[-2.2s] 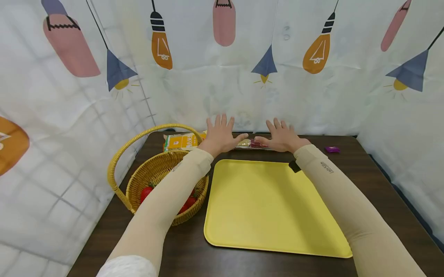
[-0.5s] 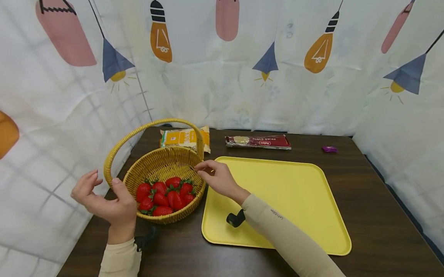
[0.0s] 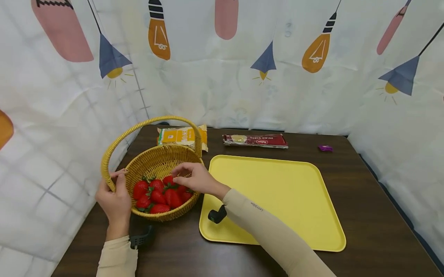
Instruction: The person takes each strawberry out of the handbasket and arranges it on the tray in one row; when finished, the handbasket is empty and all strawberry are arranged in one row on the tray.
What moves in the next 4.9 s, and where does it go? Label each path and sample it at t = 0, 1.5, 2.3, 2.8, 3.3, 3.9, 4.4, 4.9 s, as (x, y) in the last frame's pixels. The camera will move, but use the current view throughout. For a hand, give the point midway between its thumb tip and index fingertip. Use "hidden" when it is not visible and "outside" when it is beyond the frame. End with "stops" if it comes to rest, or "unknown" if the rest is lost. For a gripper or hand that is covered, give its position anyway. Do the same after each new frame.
red strawberry: (175, 199) (174, 198) (190, 187) (215, 174) (225, 171) (225, 174) (223, 178) (217, 178)
right hand: (164, 179) (162, 201) (177, 188) (205, 172) (214, 169) (212, 174) (214, 174) (209, 177)

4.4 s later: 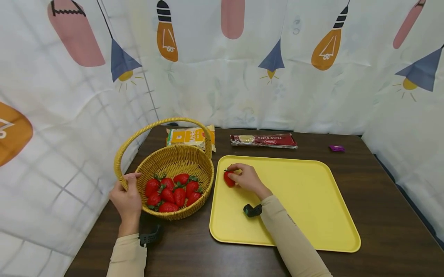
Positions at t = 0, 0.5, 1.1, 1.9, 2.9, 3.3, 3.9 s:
right hand: (221, 174) (216, 177) (219, 170) (213, 165) (164, 182) (160, 189) (160, 200)

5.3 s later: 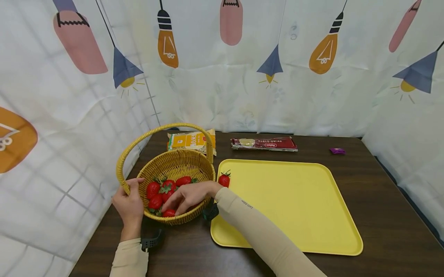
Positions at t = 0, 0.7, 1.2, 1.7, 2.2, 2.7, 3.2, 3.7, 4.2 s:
red strawberry: (169, 212) (173, 209) (174, 201) (195, 188) (219, 179) (233, 178) (239, 178) stops
right hand: (161, 216) (162, 211) (162, 204) (185, 187) (210, 176) (225, 176) (231, 176) stops

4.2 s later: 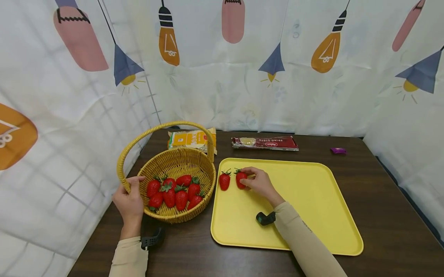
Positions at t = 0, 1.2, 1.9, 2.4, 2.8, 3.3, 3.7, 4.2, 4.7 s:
red strawberry: (181, 199) (181, 199) (181, 199) (181, 199) (181, 199) (181, 199) (181, 206) (178, 209) (174, 211)
right hand: (234, 178) (231, 178) (225, 170) (187, 177) (174, 183) (170, 192) (167, 204) (165, 210) (167, 205)

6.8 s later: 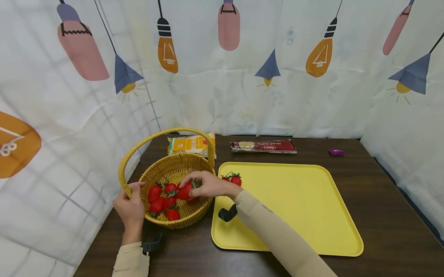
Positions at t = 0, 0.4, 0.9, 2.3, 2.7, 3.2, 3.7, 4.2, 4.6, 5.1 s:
red strawberry: (185, 192) (200, 184) (223, 177) (254, 178) (252, 183) (249, 184) stops
right hand: (177, 192) (193, 181) (217, 175) (247, 175) (244, 179) (243, 181) (242, 182) (243, 180) (250, 170) (218, 172)

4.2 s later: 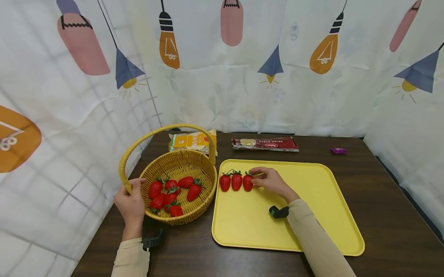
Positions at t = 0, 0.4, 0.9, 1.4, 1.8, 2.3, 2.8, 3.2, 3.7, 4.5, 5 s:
red strawberry: (176, 211) (176, 211) (176, 211) (176, 211) (176, 211) (176, 211) (179, 212) (175, 212) (177, 210) (185, 188) (194, 186)
red strawberry: (171, 199) (171, 199) (171, 199) (171, 199) (171, 199) (167, 203) (163, 208) stops
right hand: (244, 178) (251, 168) (219, 170) (174, 185) (160, 198) (161, 204) (166, 214) (167, 215) (168, 216) (173, 191) (182, 188)

